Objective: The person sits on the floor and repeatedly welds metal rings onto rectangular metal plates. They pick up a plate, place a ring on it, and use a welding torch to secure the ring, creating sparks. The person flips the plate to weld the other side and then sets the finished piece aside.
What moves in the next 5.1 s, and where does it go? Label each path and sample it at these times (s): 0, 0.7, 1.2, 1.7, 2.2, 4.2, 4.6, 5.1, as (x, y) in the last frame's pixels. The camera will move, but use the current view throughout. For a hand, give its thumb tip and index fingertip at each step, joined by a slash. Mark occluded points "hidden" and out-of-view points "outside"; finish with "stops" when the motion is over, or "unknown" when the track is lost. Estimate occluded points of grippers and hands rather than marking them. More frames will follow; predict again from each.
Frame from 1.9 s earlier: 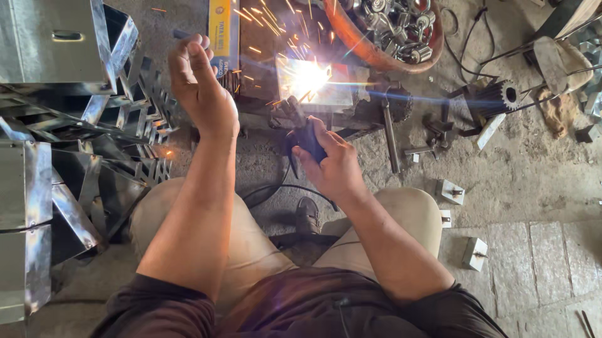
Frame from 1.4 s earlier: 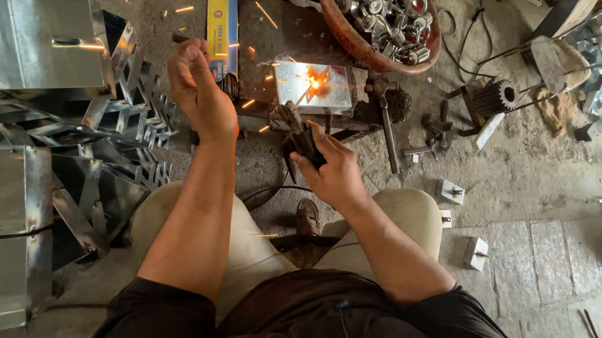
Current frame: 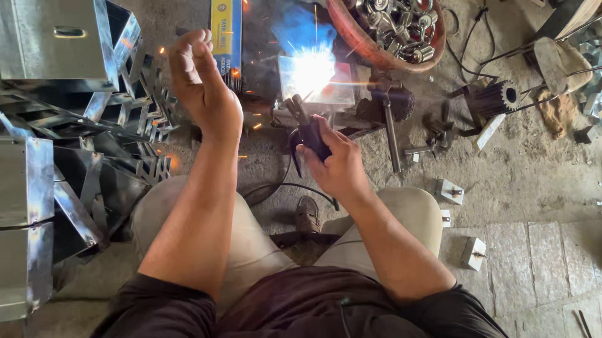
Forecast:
black welding electrode holder: (309, 132) (308, 136) (309, 134) (309, 132) (305, 134) (409, 254) (407, 245) (407, 245)
rectangular metal plate with welded ring: (317, 83) (317, 83) (317, 83) (317, 83) (317, 83) hidden (474, 170) (468, 223)
left hand: (199, 49)/(204, 38) (212, 59)/(212, 37) (215, 60)/(218, 42) (211, 59)/(210, 40) (208, 64)/(210, 45) unknown
right hand: (301, 148)/(312, 115) (301, 152)/(312, 119) (300, 148)/(312, 117) (302, 149)/(312, 115) (298, 149)/(312, 117) (400, 250)/(396, 259) (402, 256)/(398, 264) (453, 217)/(446, 220)

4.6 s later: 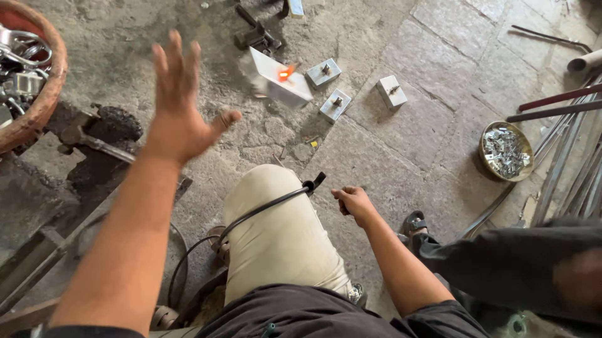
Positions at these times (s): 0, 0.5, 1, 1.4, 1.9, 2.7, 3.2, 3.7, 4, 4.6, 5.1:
rectangular metal plate with welded ring: (278, 79) (359, 130) stops
rectangular slotted metal plate: hidden hidden outside outside outside outside (37, 262) (26, 246) (5, 268) stops
chrome ring latch: hidden hidden hidden hidden hidden hidden hidden hidden outside (66, 240) (16, 241)
small dark welding glass: hidden hidden outside hidden hidden (53, 263) (0, 207) hidden hidden hidden hidden
left hand: (239, 128)/(199, 52) (43, 261)/(42, 250) outside outside outside (58, 262)/(43, 246) (12, 201)/outside outside outside (43, 265)/(25, 266) outside
right hand: (334, 189)/(338, 199) (308, 138)/(309, 146) (117, 181)/(120, 180) (124, 184)/(130, 185) (124, 202)/(128, 200) (114, 217)/(115, 213) (93, 246)/(98, 230) (95, 235)/(99, 215) (100, 199)/(102, 189) (107, 248)/(82, 211) (129, 192)/(125, 168)

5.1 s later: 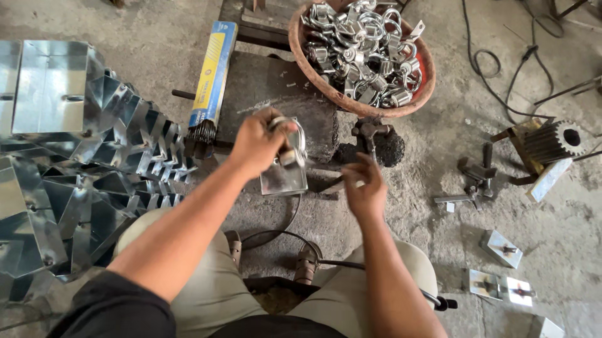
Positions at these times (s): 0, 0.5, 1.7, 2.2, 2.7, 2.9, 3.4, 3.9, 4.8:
black welding electrode holder: (447, 304) (447, 304) (447, 304) (447, 304) (447, 304) (446, 308) (446, 316) (480, 244) (332, 186)
rectangular slotted metal plate: (283, 169) (283, 169) (285, 155) (283, 138) (278, 134) (278, 126) stops
chrome ring latch: (289, 144) (285, 138) (283, 147) (276, 97) (278, 132) hidden hidden hidden (281, 120)
metal-handled hammer: (369, 146) (373, 148) (376, 157) (374, 159) (373, 162) (371, 170) stops
left hand: (291, 128)/(287, 133) (293, 122)/(283, 118) (282, 127)/(280, 113) (279, 141)/(273, 144) (280, 143)/(279, 118) (280, 122)/(280, 118) (283, 110)/(277, 105) (283, 115)/(275, 112) (274, 114)/(275, 112)
right hand: (346, 172)/(358, 157) (375, 184)/(389, 168) (363, 201)/(370, 192) (380, 198)/(388, 183) (378, 194)/(389, 183) (417, 220)/(426, 208) (446, 313)/(427, 310) (502, 244)/(485, 228) (311, 184)/(332, 169)

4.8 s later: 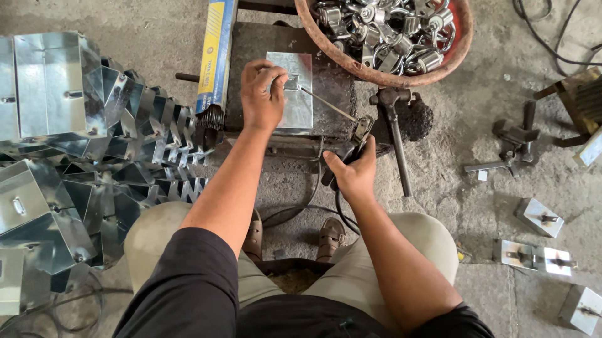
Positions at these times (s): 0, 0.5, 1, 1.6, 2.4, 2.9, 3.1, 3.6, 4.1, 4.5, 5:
black welding electrode holder: (351, 153) (347, 148) (344, 146) (346, 145) (346, 144) (346, 143) (345, 141) (346, 140) (366, 140) (375, 148) (375, 155)
chrome ring latch: (292, 83) (290, 82) hidden hidden hidden (289, 82) (289, 82) (289, 82) (289, 82) (289, 82) (277, 81)
left hand: (283, 77)/(284, 75) (281, 76)/(284, 73) (281, 76)/(281, 70) (276, 71)/(269, 62) (281, 75)/(278, 72) (283, 77)/(277, 73) (284, 74)/(267, 60) (279, 77)/(259, 54) (281, 74)/(255, 61) (280, 87)/(250, 72) (302, 126)/(248, 103)
right hand: (328, 152)/(350, 134) (325, 149)/(345, 134) (324, 150)/(346, 140) (324, 148)/(344, 136) (326, 146)/(350, 127) (324, 146)/(346, 128) (324, 146)/(345, 130) (324, 146)/(345, 134) (339, 141)/(361, 130) (346, 143)/(366, 131) (351, 144)/(372, 129)

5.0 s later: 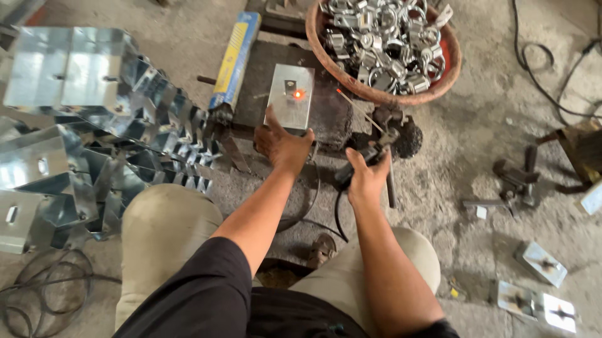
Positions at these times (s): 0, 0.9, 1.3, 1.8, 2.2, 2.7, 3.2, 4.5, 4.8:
black welding electrode holder: (367, 157) (361, 163) (363, 161) (366, 160) (364, 161) (366, 161) (467, 267) (437, 300) (437, 300)
chrome ring latch: (291, 88) (281, 84) (279, 79) (292, 83) (289, 84) (285, 88) (302, 102) (317, 104) (317, 102)
metal-handled hammer: (388, 150) (388, 150) (388, 150) (388, 150) (388, 150) (388, 150) (388, 150) (390, 112) (332, 99)
left hand: (309, 132)/(264, 106) (242, 135)/(300, 131) (240, 135)/(301, 131) (250, 135)/(309, 133) (249, 130)/(299, 130) (254, 132)/(302, 132) (290, 111)/(307, 42) (290, 108)/(300, 50) (292, 107)/(291, 65)
right hand: (351, 152)/(372, 142) (366, 149)/(382, 144) (366, 149)/(381, 144) (366, 150)/(381, 143) (367, 151)/(382, 145) (369, 150)/(382, 145) (495, 259)/(471, 253) (382, 161)/(400, 134) (343, 139)/(349, 115)

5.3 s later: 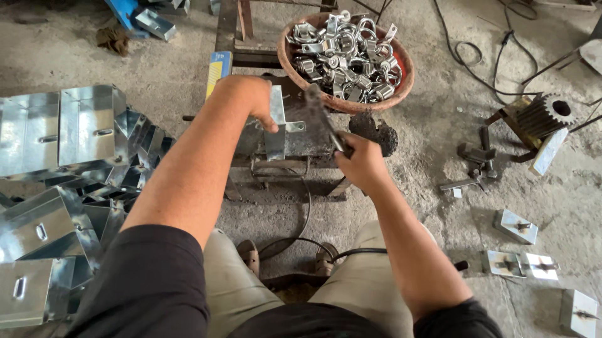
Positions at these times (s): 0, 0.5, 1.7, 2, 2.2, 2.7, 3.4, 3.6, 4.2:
rectangular slotted metal plate: (275, 123) (272, 133) (278, 199) (332, 186) (369, 200) (359, 202) (328, 186) (328, 190) (315, 190)
chrome ring latch: (294, 127) (280, 129) (283, 155) (331, 146) (359, 149) (355, 153) (353, 198) (353, 203) (337, 187)
metal-handled hammer: (324, 118) (358, 146) (371, 147) stops
left hand: (270, 133)/(258, 103) (276, 137)/(272, 74) (206, 180)/(249, 153) (251, 186)/(255, 146) (308, 222)/(280, 159) (299, 225)/(268, 165) (328, 218)/(320, 198) (335, 231)/(326, 204) (264, 175)/(260, 171)
right hand: (340, 154)/(340, 132) (364, 175)/(366, 160) (340, 220)/(351, 206) (375, 184)/(378, 181) (405, 184)/(401, 174) (391, 182)/(398, 177) (358, 203)/(355, 206) (355, 207)/(349, 210) (364, 196)/(361, 205)

